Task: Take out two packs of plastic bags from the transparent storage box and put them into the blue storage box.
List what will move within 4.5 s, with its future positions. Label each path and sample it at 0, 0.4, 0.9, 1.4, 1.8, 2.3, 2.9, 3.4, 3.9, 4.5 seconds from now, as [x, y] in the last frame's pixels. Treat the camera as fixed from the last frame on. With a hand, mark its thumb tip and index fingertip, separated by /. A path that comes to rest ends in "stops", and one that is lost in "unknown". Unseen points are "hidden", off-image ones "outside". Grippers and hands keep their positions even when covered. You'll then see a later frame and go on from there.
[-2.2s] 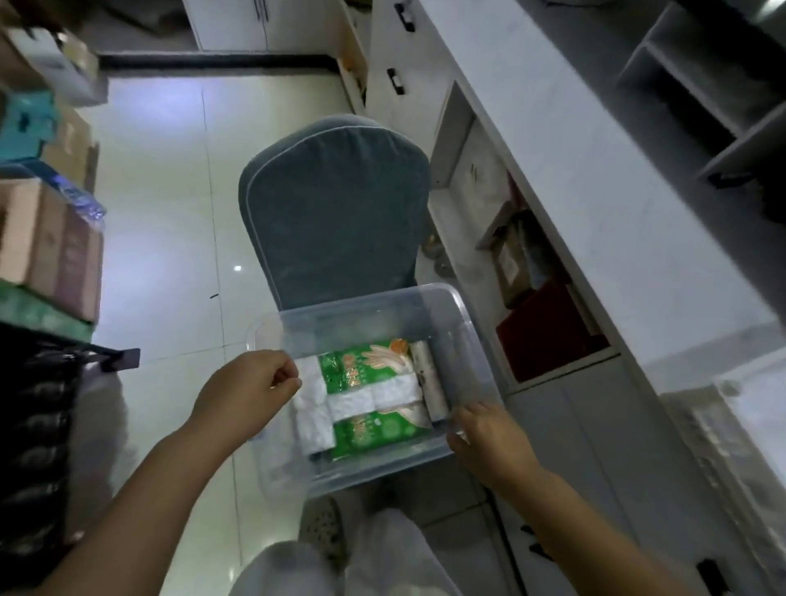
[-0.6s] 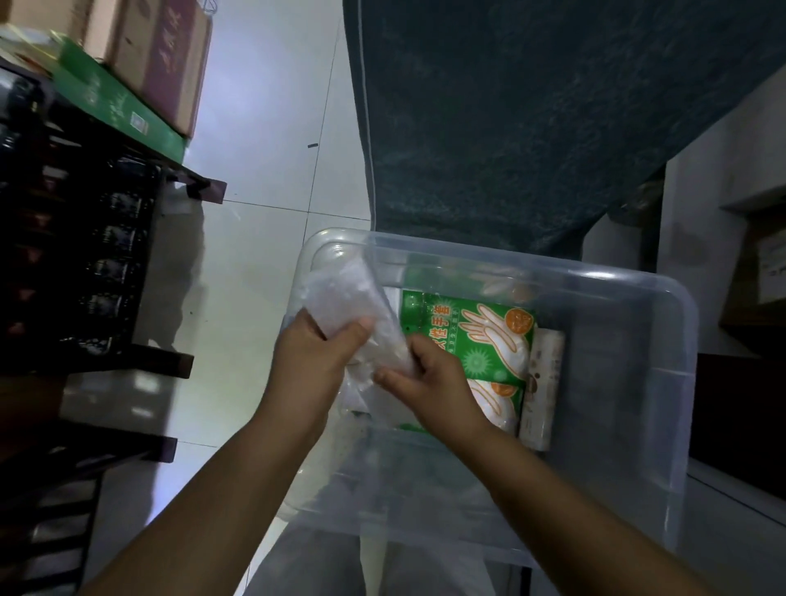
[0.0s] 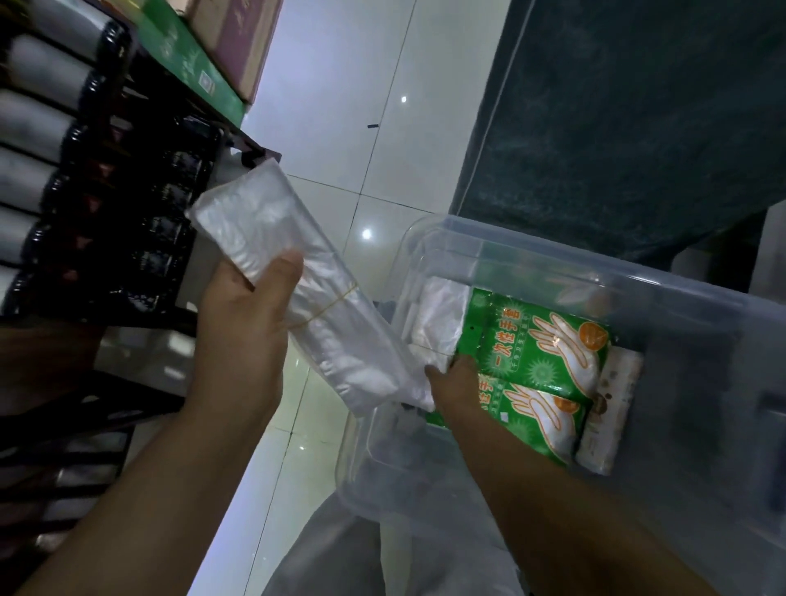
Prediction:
banded pack of clear plastic bags: [307, 292] [256, 314] [400, 494] hidden hidden hidden hidden hidden hidden hidden
banded pack of clear plastic bags: [436, 338] [430, 339] [514, 413] hidden hidden hidden hidden hidden hidden hidden
left hand: [293, 247]/[300, 236] [246, 272]/[243, 255] [407, 326]/[411, 305] unknown
right hand: [426, 367]/[447, 365] [408, 356]/[435, 352] [468, 449]/[500, 390] unknown

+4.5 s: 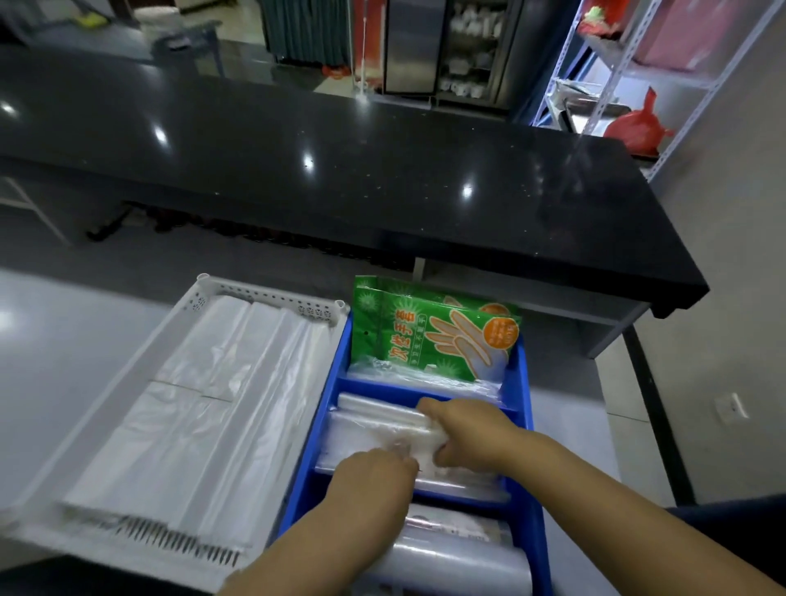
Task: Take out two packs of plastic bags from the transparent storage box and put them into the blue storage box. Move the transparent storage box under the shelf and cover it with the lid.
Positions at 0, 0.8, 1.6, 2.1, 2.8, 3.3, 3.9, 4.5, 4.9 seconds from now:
banded pack of clear plastic bags: [399, 440] [410, 440] [425, 438] [421, 441] [403, 433] [409, 440] stops
banded pack of clear plastic bags: [395, 414] [409, 408] [427, 409] [427, 413] [403, 408] [412, 410] stops
left hand: [397, 482]/[403, 468] [386, 463]/[393, 457] [392, 441]/[403, 423] [385, 449]/[384, 444] [317, 433]/[322, 412] outside outside outside outside
right hand: [436, 455]/[422, 422] [448, 437]/[445, 417] [473, 423]/[466, 405] [444, 463]/[443, 444] [428, 427]/[430, 416] outside/[232, 589] outside outside outside

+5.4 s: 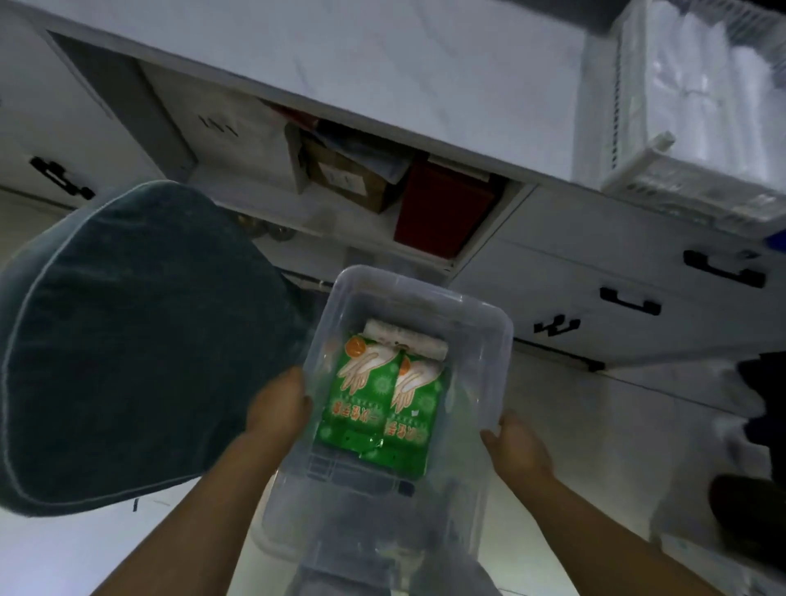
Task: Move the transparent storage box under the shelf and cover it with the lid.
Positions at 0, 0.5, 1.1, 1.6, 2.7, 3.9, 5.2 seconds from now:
transparent storage box: [393, 424] [405, 442] [576, 494] [778, 549] outside outside outside
left hand: [303, 395]/[297, 382] [358, 384]/[345, 377] [642, 466]/[627, 449] outside outside outside outside
right hand: [486, 429]/[496, 424] [524, 457]/[530, 459] outside outside outside outside outside

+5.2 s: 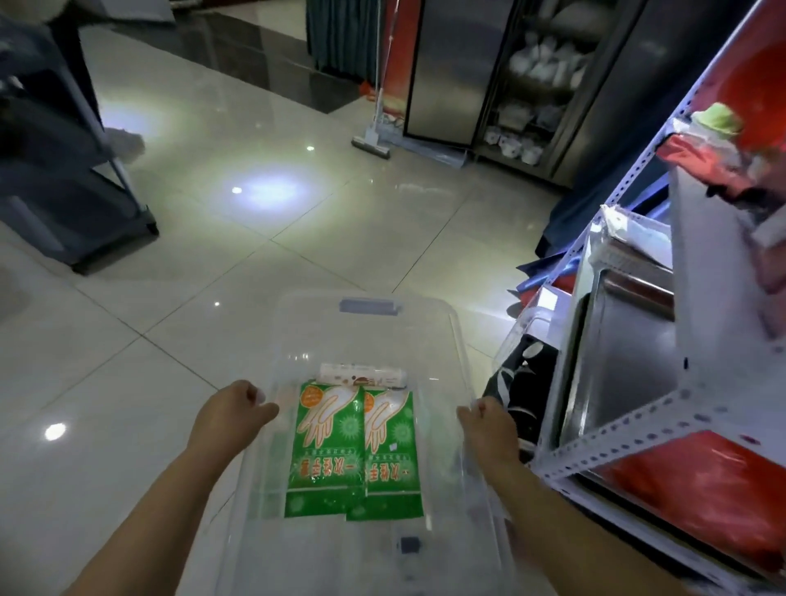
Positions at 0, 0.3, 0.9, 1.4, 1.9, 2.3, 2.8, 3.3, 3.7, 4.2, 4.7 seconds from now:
transparent storage box: [366, 455] [380, 334] [409, 228] [454, 242] [457, 278] [456, 291] [460, 286] stops
transparent box lid: hidden [536, 341] [536, 341] [536, 341] [536, 341] [536, 341] [536, 341] [536, 341] [536, 342] [531, 297] [478, 273]
left hand: [273, 405]/[260, 401] [304, 302]/[293, 300] [368, 196]/[362, 192] [427, 213]/[423, 211] [434, 258]/[432, 256] [433, 275]/[429, 273] [441, 265]/[441, 264] [489, 255]/[492, 257] [491, 262]/[494, 266] [490, 250]/[496, 252] [470, 245]/[481, 249]
right hand: [459, 412]/[469, 418] [452, 308]/[457, 309] [464, 237]/[471, 239] [496, 256]/[502, 257] [488, 293]/[492, 294] [485, 306]/[489, 308] [493, 300]/[498, 301] [530, 282]/[533, 281] [549, 313]/[547, 324] [507, 277]/[507, 283] [464, 259]/[467, 271]

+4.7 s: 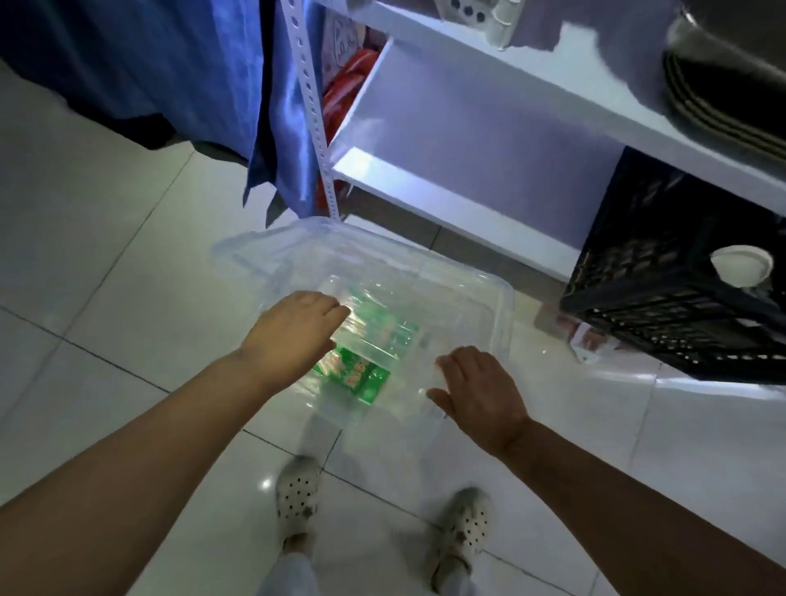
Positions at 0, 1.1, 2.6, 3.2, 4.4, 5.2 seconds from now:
transparent storage box: [350, 350] [350, 350] [350, 350] [367, 334] [481, 258] [422, 134]
transparent box lid: [375, 313] [357, 325] [392, 338] [393, 339] [482, 288] [430, 193]
left hand: [328, 346]/[341, 312] [298, 423]/[308, 407] [280, 314]/[252, 306] [279, 310]/[268, 312] [392, 128]/[395, 104] [339, 191]/[321, 186]
right hand: [427, 383]/[444, 366] [421, 412]/[439, 415] [408, 361]/[419, 344] [446, 359]/[473, 354] [583, 364]/[576, 367] [431, 199]/[428, 212]

